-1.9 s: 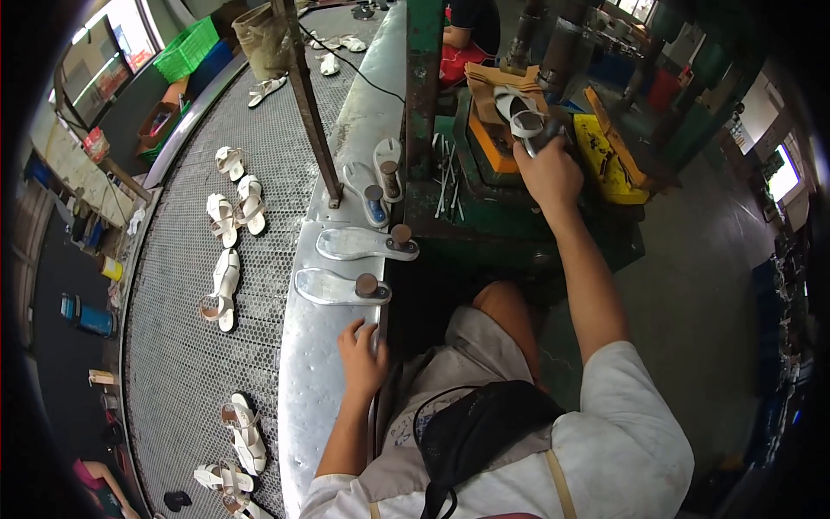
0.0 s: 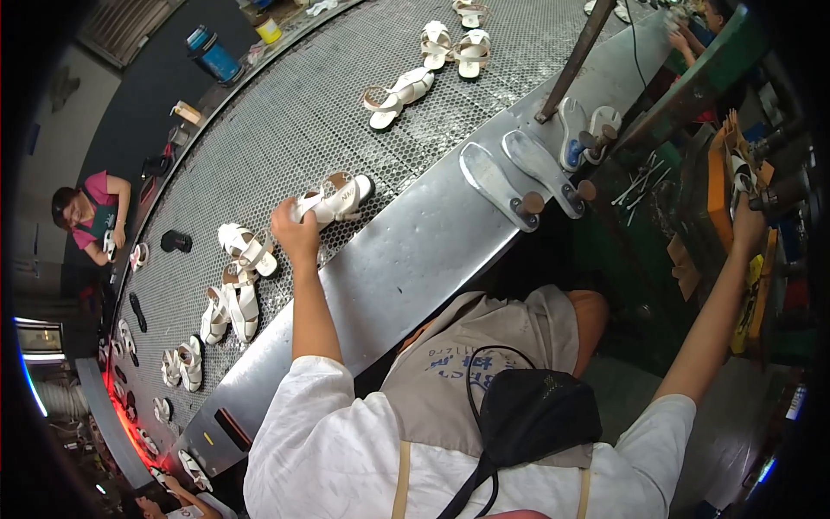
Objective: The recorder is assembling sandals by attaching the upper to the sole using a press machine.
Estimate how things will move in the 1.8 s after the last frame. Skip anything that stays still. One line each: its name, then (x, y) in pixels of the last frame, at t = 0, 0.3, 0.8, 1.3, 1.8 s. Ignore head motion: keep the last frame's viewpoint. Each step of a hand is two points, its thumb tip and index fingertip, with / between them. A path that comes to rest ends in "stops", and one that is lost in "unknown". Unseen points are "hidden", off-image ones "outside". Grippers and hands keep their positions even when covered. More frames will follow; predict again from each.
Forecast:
white strappy sandal: (742, 175) (744, 180) (704, 211) (332, 142) (332, 142)
white strappy sandal: (331, 200) (253, 202) (417, 232) (338, 199) (346, 206)
metal shoe last with peg: (752, 196) (751, 199) (703, 241) (440, 230) (436, 250)
metal shoe last with peg: (499, 187) (499, 187) (499, 187) (499, 187) (473, 221)
left hand: (307, 208)/(288, 199) (255, 193)/(282, 172) (417, 229)/(441, 231) (334, 190)/(349, 181) (346, 185)/(370, 177)
right hand: (751, 199)/(760, 221) (744, 196)/(750, 215) (703, 231)/(704, 233) (469, 268)/(470, 254) (491, 233)/(497, 232)

